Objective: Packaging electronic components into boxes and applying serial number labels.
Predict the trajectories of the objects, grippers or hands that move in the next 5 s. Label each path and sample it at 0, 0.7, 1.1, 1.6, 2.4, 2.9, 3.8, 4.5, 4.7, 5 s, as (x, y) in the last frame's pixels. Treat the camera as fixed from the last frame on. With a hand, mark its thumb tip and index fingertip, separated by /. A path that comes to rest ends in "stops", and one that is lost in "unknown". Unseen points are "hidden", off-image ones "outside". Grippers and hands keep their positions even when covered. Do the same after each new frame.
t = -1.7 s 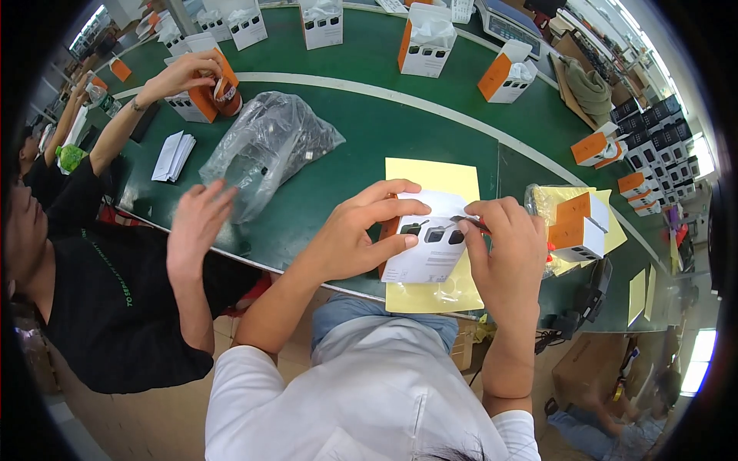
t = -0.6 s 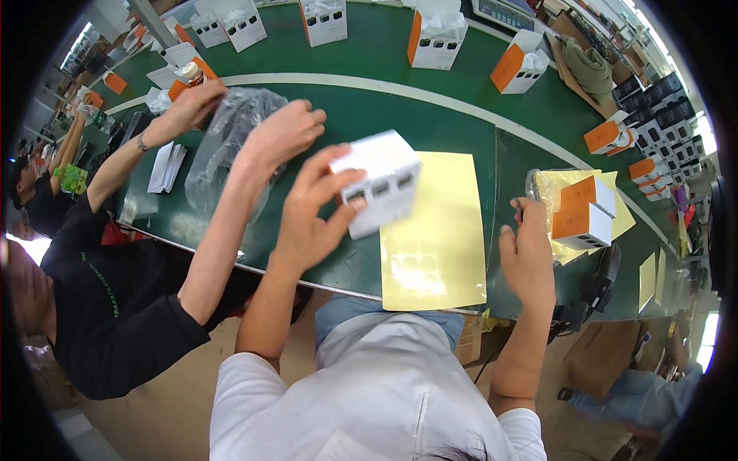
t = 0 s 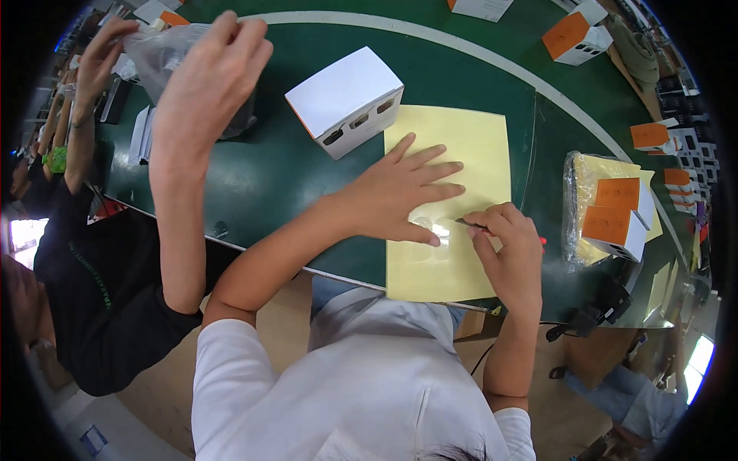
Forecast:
white and orange product box: (345, 101) (345, 101) (345, 101) (345, 101) (393, 187) (413, 207) (391, 187) (570, 281) (585, 266) (571, 282)
white and orange product box: (481, 8) (481, 8) (481, 8) (481, 8) (481, 8) (481, 8) (481, 8) (481, 8) (481, 8) (572, 38)
red utility knife: (490, 230) (489, 233) (484, 233) (510, 242) (511, 265) (501, 251) (492, 240) (462, 238) stops
left hand: (437, 243)/(461, 191) (432, 252)/(461, 202) (432, 252)/(460, 202) (432, 244)/(458, 201) (345, 174)/(358, 135) (368, 191)/(383, 150) (373, 219)/(349, 122) (557, 298)/(602, 267) (555, 147)/(561, 106) (556, 53)/outside
right hand: (481, 229)/(475, 220) (479, 232)/(472, 224) (462, 233)/(471, 226) (482, 238)/(493, 233) (481, 268)/(498, 261) (469, 252)/(488, 244) (473, 241)/(489, 221) (555, 302)/(597, 283) (574, 288)/(614, 282) (554, 322)/(572, 325)

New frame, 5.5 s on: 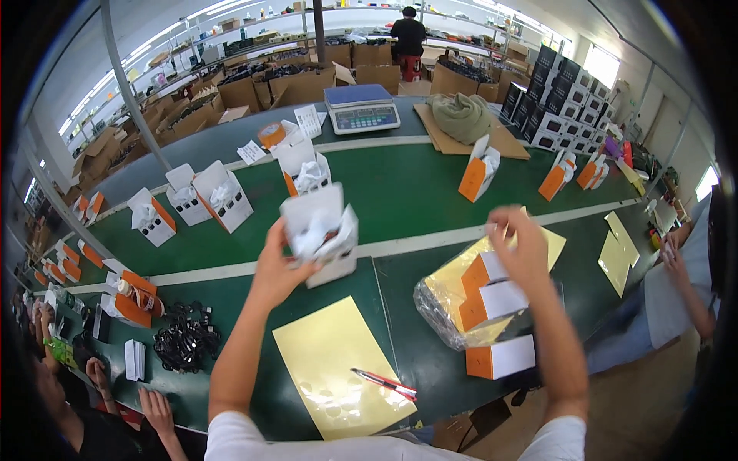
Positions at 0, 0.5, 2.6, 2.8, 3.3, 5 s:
white and orange product box: (322, 239) (218, 324) (302, 343) (300, 342) (297, 344) (274, 361)
white and orange product box: (479, 173) (495, 180) (368, 279) stops
left hand: (321, 267)/(287, 215) (223, 341)/(184, 317) (289, 399)/(272, 385) (270, 393)/(263, 390) (237, 388)/(215, 379) (242, 383)/(243, 380)
right hand: (491, 231)/(495, 223) (504, 176)/(507, 168) (290, 377)/(287, 364) (287, 374)/(283, 365) (277, 374)/(274, 353) (269, 379)/(249, 367)

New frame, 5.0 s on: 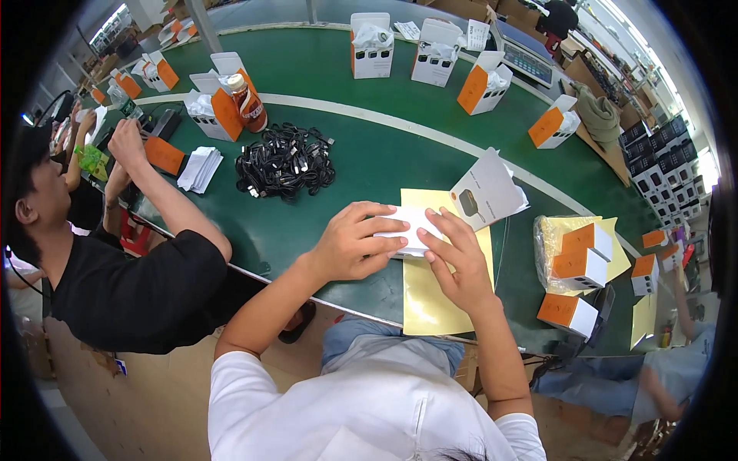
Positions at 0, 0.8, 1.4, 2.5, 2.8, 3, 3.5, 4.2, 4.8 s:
white and orange product box: (412, 233) (402, 223) (342, 157) (330, 152) stops
white and orange product box: (489, 192) (489, 192) (477, 193) (415, 215) (410, 212) (401, 221) (401, 224) (400, 233) (396, 236)
left hand: (391, 248)/(401, 244) (387, 250)/(397, 236) (348, 183)/(343, 156) (406, 249)/(416, 231) (398, 243)/(403, 239) (390, 251)/(387, 234) (393, 251)/(386, 239) (387, 250)/(387, 236) (378, 248)/(386, 225)
right hand: (431, 252)/(421, 232) (416, 257)/(415, 238) (471, 207)/(500, 189) (451, 240)/(458, 216) (426, 237)/(430, 210) (411, 241)/(424, 204) (413, 232)/(428, 192) (410, 244)/(410, 217) (408, 257)/(399, 230)

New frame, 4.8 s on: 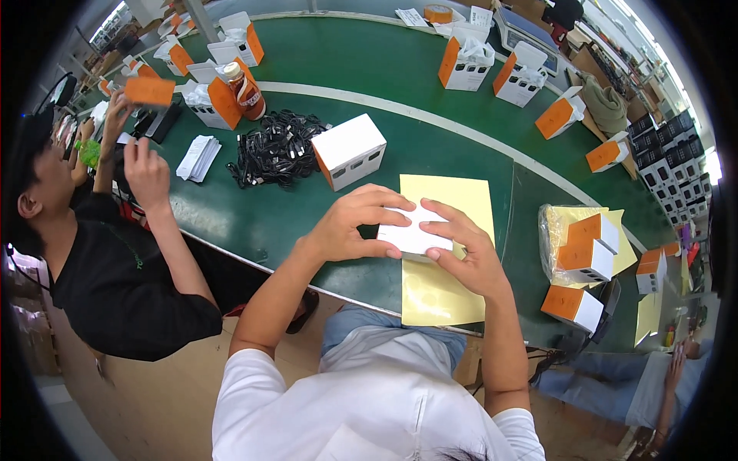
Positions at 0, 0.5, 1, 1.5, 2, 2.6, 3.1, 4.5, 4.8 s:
white and orange product box: (415, 230) (415, 228) (417, 230) (410, 225) (354, 190) (349, 180) stops
white and orange product box: (466, 63) (466, 63) (466, 63) (466, 63) (504, 77) (471, 205) (462, 283) (444, 259) (436, 272)
left hand: (401, 247)/(409, 224) (402, 251)/(414, 232) (402, 250)/(413, 234) (393, 254)/(411, 226) (359, 219)/(348, 192) (418, 271)/(408, 216) (432, 263)/(445, 212) (417, 240)/(414, 185) (415, 251)/(427, 233)
right hand: (430, 256)/(422, 228) (433, 257)/(423, 228) (433, 263)/(437, 254) (434, 253)/(443, 241) (486, 90)/(539, 90) (421, 252)/(505, 222) (434, 268)/(466, 201) (445, 242)/(463, 212) (433, 266)/(438, 235)

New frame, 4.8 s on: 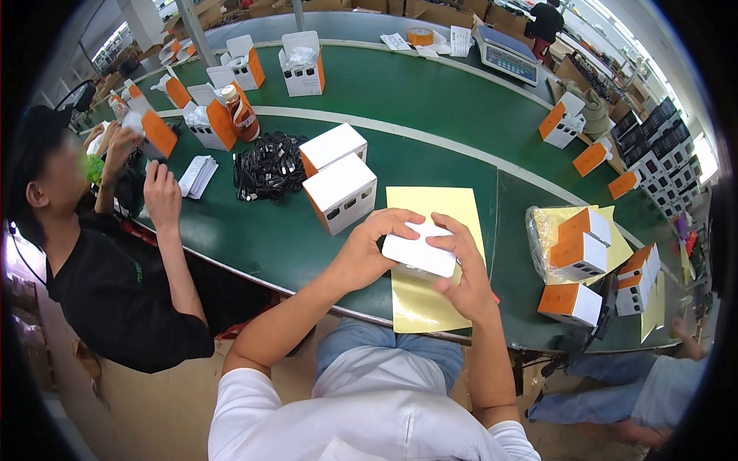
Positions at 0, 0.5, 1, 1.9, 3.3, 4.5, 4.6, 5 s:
white and orange product box: (421, 247) (423, 248) (424, 247) (422, 244) (442, 243) (325, 233) stops
red utility knife: (496, 298) hidden hidden hidden hidden (490, 259) (506, 267) (506, 286)
left hand: (409, 261)/(419, 241) (391, 254)/(390, 241) (406, 274)/(408, 269) (407, 257)/(423, 242) (436, 253)/(449, 221) (407, 312)/(419, 298) (436, 292)/(445, 259) (459, 285)/(468, 244)
right hand: (428, 274)/(430, 242) (431, 266)/(433, 240) (439, 252)/(437, 230) (433, 262)/(432, 237) (458, 248)/(467, 211) (482, 268)/(486, 259) (501, 271)/(503, 252) (507, 288)/(502, 276)

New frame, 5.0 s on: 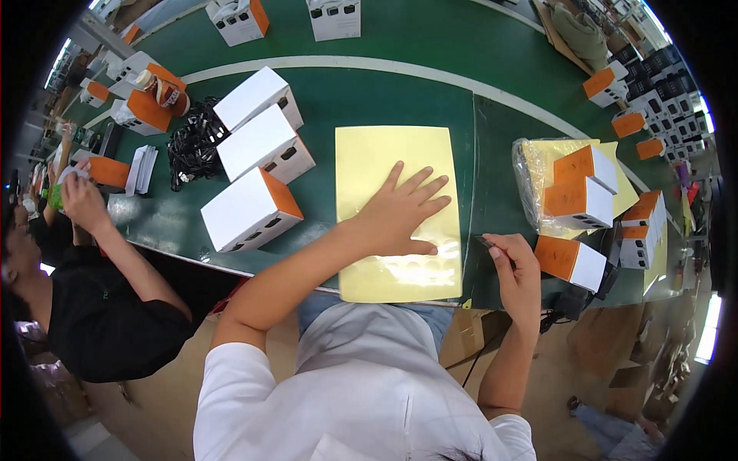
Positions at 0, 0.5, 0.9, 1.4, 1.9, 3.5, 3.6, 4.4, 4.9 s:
white and orange product box: (250, 211) (250, 211) (250, 211) (250, 211) (250, 211) (336, 277) (336, 279) (340, 295) (300, 255)
red utility knife: (496, 248) (471, 235) (468, 234) (481, 238) (490, 241) (391, 271) (391, 273) (391, 300) (444, 223)
left hand: (437, 246)/(446, 194) (442, 260)/(452, 203) (441, 260)/(453, 204) (442, 261)/(456, 204) (445, 259)/(457, 202) (335, 291)/(323, 258) (335, 293)/(322, 260) (340, 313)/(329, 282) (302, 283)/(282, 260)
right hand: (498, 250)/(491, 235) (473, 237)/(469, 228) (473, 236)/(468, 229) (462, 236)/(468, 229) (466, 236)/(473, 232) (359, 272)/(367, 267) (359, 273)/(366, 268) (365, 293)/(358, 279) (428, 246)/(422, 223)

